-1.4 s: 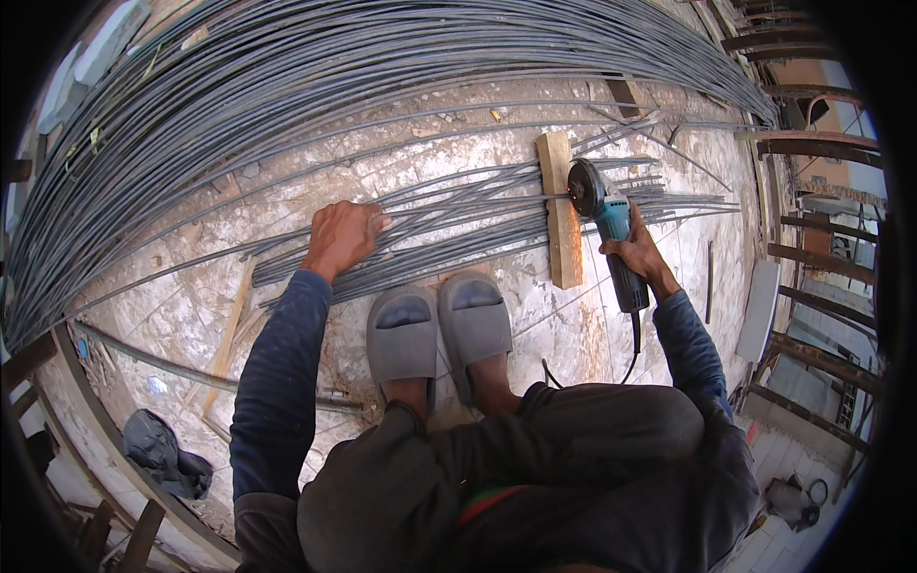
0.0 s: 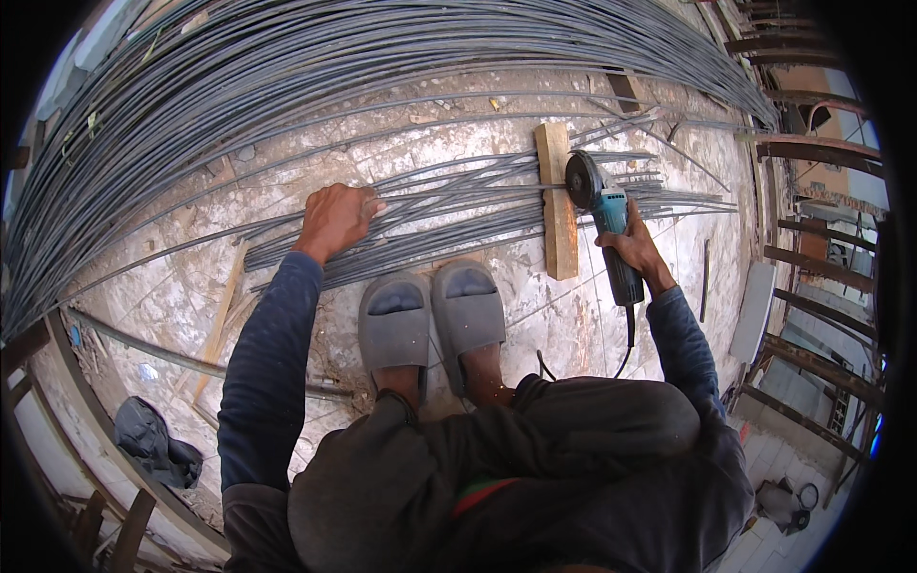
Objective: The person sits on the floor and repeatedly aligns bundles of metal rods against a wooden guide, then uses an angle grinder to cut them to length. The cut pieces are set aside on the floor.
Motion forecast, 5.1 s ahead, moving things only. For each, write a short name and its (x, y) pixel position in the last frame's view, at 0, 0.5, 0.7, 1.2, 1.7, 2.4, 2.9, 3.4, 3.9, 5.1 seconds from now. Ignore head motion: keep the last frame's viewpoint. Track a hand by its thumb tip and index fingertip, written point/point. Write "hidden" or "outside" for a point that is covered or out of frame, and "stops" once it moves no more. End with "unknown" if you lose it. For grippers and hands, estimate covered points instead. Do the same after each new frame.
teal angle grinder: (609, 215) (608, 219) (612, 221) (604, 209) (632, 212) (623, 273) (620, 275) (615, 279) (618, 282) (616, 287)
long thin steel rod: (287, 219) (285, 221) (286, 219) (260, 217) (271, 223) (350, 204) (352, 198) (353, 196) (378, 143) (372, 166)
left hand: (383, 206)/(373, 204) (382, 207)/(371, 202) (386, 204)/(375, 201) (393, 207)/(380, 205) (389, 209)/(377, 212) (363, 209)/(351, 207) (361, 209)/(347, 206) (377, 205)/(340, 202) (359, 143)/(289, 181) (368, 165)/(326, 183)
right hand: (602, 243)/(617, 197) (601, 245)/(617, 197) (602, 245)/(617, 201) (608, 225)/(625, 191) (631, 220)/(634, 215) (612, 270)/(610, 273) (608, 274)/(600, 279) (604, 278)/(604, 292) (601, 277)/(605, 298) (597, 283)/(602, 306)

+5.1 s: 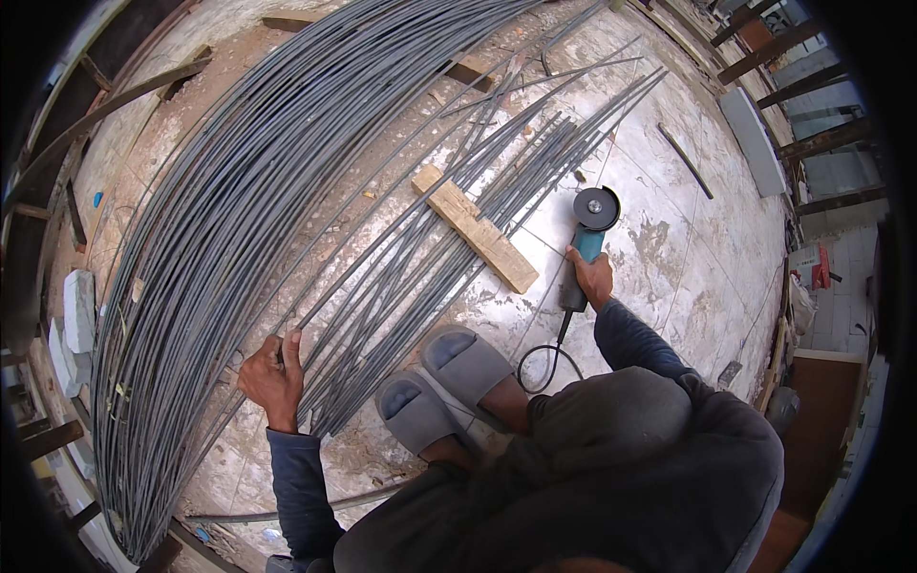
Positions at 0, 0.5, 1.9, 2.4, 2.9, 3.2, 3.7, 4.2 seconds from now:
long thin steel rod: (304, 324) (314, 335) (305, 302) (302, 164) (323, 270) (314, 278) (312, 283) (324, 339)
left hand: (297, 330)/(287, 356) (312, 334)/(298, 359) (295, 331)/(274, 356) (184, 337)/(178, 380) (299, 326)/(286, 335) (275, 322)/(261, 335) (281, 332)/(272, 347) (324, 350)/(315, 352)
right hand: (570, 251)/(594, 263) (566, 249)/(589, 261) (544, 93)/(543, 87) (523, 48)/(531, 44) (570, 86)/(583, 58) (533, 115)/(532, 98) (475, 155)/(466, 148) (496, 156)/(495, 152)

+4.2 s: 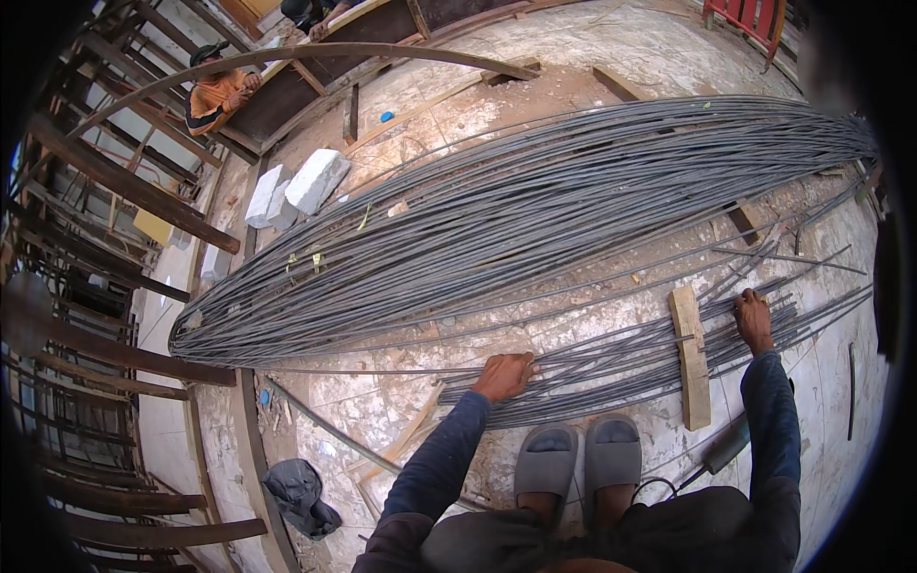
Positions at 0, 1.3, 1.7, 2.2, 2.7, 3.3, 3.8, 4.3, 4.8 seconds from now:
long thin steel rod: (542, 358) (532, 354) (512, 337) (613, 342) (580, 353) (479, 337) (509, 329) (512, 341) (454, 334)
left hand: (537, 366)/(526, 362) (419, 367)/(410, 366) (418, 352)/(405, 356) (607, 358)/(598, 344) (415, 372)/(398, 356) (457, 341)/(444, 345) (530, 332)/(515, 332) (540, 345)/(521, 340) (403, 345)/(383, 339)
right hand: (738, 311)/(740, 307) (686, 334)/(691, 320) (616, 372)/(619, 354) (626, 346)/(645, 342) (693, 319)/(710, 332) (637, 327)/(642, 308) (676, 292)/(694, 295) (691, 317)/(713, 317) (578, 323)/(588, 316)

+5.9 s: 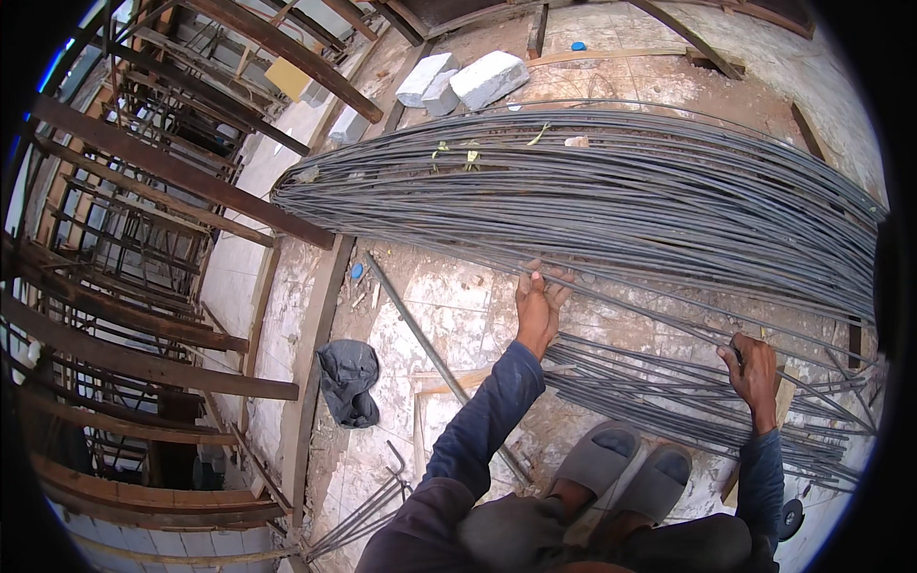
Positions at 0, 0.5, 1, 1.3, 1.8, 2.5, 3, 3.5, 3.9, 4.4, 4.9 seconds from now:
long thin steel rod: (587, 292) (545, 262) (574, 271) (500, 256) (522, 223) (576, 266) (621, 292) (672, 357) (612, 344) (612, 334) (559, 347)
left hand: (527, 268)/(530, 257) (458, 240)/(463, 229) (491, 246)/(488, 234) (398, 228)/(397, 217) (430, 193)/(424, 184) (517, 229)/(499, 217) (598, 278)/(604, 273) (579, 305)/(593, 310) (586, 327)/(589, 329) (595, 317)/(599, 321) (524, 321)/(540, 322)
right hand: (718, 351)/(737, 352) (645, 298)/(665, 300) (734, 331)/(753, 337) (667, 303)/(699, 318) (703, 310)/(730, 341) (807, 374)/(820, 391) (831, 397)/(837, 412) (738, 404)/(757, 402) (692, 393)/(705, 391) (708, 383)/(724, 391) (658, 404)/(670, 406)

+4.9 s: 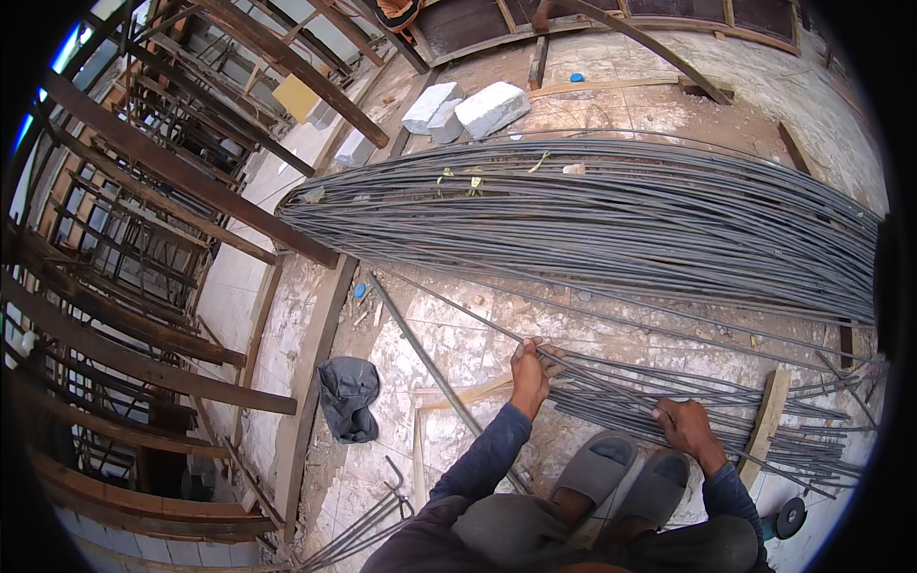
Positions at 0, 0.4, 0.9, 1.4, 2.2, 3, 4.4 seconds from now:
long thin steel rod: (559, 362) (560, 359) (576, 354) (567, 352) stops
right hand: (655, 413)/(666, 415) (659, 410)/(675, 415) (672, 402)/(687, 408) (670, 402)/(682, 406) (669, 406)/(679, 404) stops

